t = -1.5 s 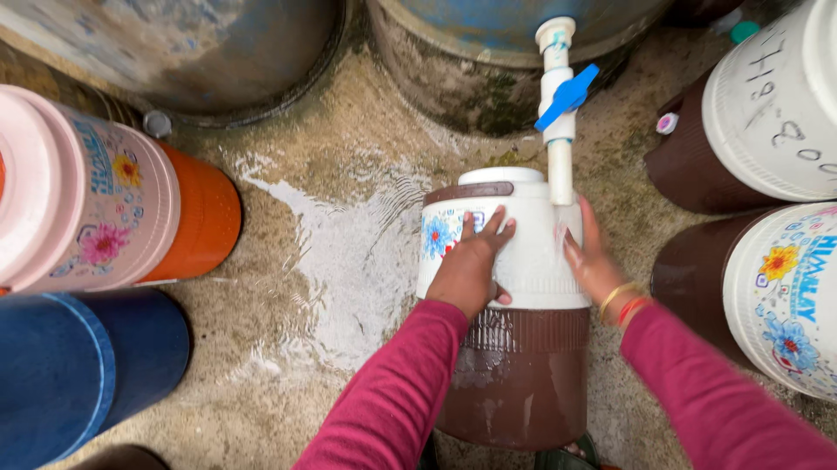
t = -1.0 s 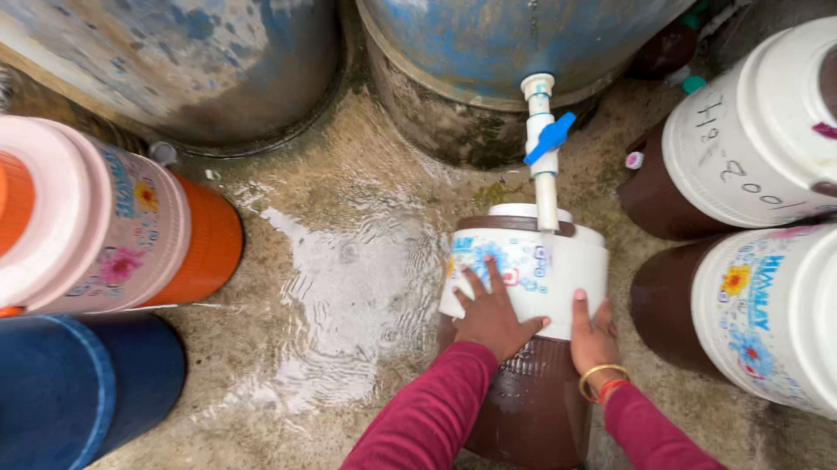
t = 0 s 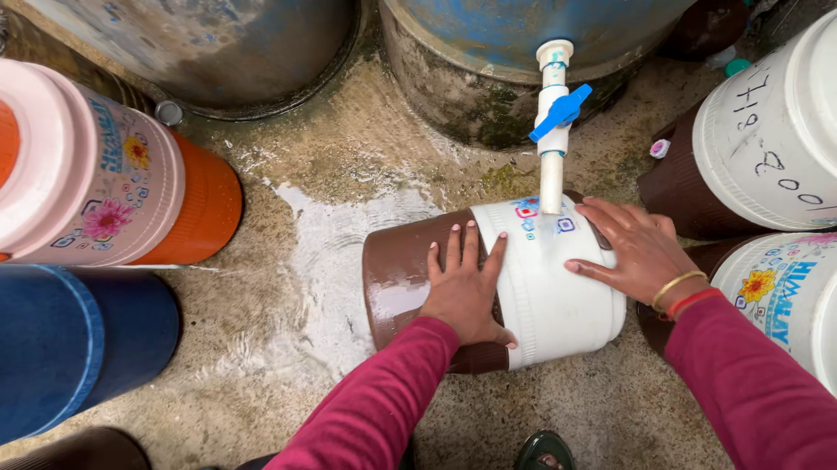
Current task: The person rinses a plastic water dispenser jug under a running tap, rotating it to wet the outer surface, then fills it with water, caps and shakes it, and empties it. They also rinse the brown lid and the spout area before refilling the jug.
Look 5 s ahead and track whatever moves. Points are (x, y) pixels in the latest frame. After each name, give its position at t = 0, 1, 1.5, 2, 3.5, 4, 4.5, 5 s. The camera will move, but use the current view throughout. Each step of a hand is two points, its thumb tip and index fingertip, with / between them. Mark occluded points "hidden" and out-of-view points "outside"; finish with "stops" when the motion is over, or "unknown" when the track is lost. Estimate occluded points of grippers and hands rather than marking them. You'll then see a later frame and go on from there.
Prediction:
white and brown water jug: (494, 285) (502, 297) (503, 284) (481, 288) (473, 301) (488, 285) (496, 282) (488, 269)
left hand: (512, 350)/(499, 231) (501, 371)/(523, 263) (487, 282)/(517, 241) (509, 262)/(435, 225) (474, 347)/(539, 269) (527, 294)/(560, 282) (533, 292)/(564, 275) (506, 271)/(497, 219)
right hand: (567, 268)/(580, 209) (560, 259)/(594, 217) (574, 257)/(616, 271) (486, 336)/(549, 275) (572, 234)/(604, 189) (560, 136)/(570, 107) (557, 111)/(590, 95) (579, 355)/(596, 298)

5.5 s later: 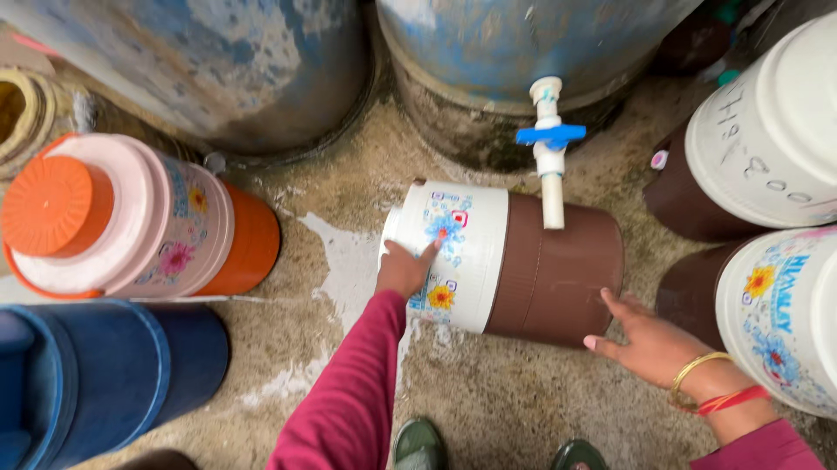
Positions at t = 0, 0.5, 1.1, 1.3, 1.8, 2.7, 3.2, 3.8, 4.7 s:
white and brown water jug: (501, 264) (504, 265) (506, 276) (421, 261) (314, 231) (305, 232) (308, 225) (490, 291) (587, 362)
left hand: (441, 241)/(379, 235) (417, 221)/(379, 243) (393, 227)/(378, 255) (371, 202)/(354, 232) (334, 223)/(313, 237) (449, 282)/(425, 244) (303, 212)/(295, 201) (435, 234)/(406, 224) (500, 309)/(508, 278)
right hand: (591, 342)/(609, 289) (597, 337)/(621, 285) (575, 342)/(597, 284) (558, 346)/(566, 298) (551, 337)/(558, 290) (590, 312)/(597, 268) (338, 235)/(320, 205) (500, 312)/(478, 313) (552, 308)/(530, 302)

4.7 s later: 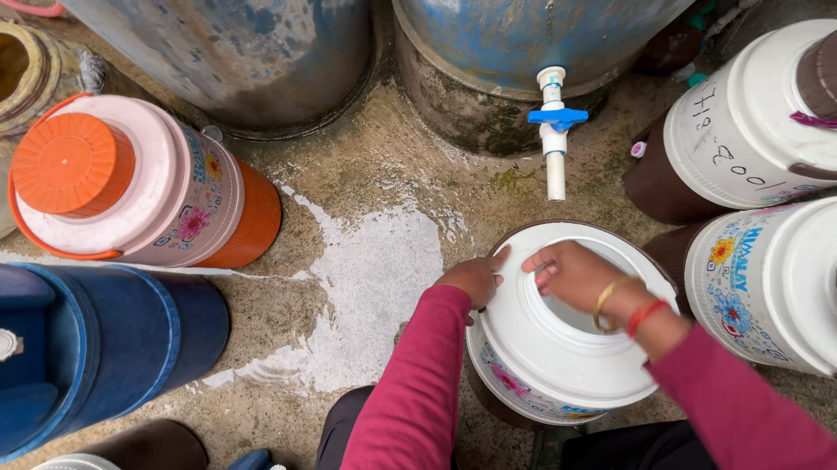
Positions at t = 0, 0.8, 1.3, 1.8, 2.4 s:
left hand: (495, 280)/(502, 253) (494, 285)/(510, 252) (502, 277)/(514, 243) (488, 278)/(478, 246) (532, 299)/(482, 250)
right hand: (543, 277)/(523, 273) (509, 268)/(497, 262) (591, 278)/(563, 270) (665, 233)/(639, 222) (608, 241)/(617, 259)

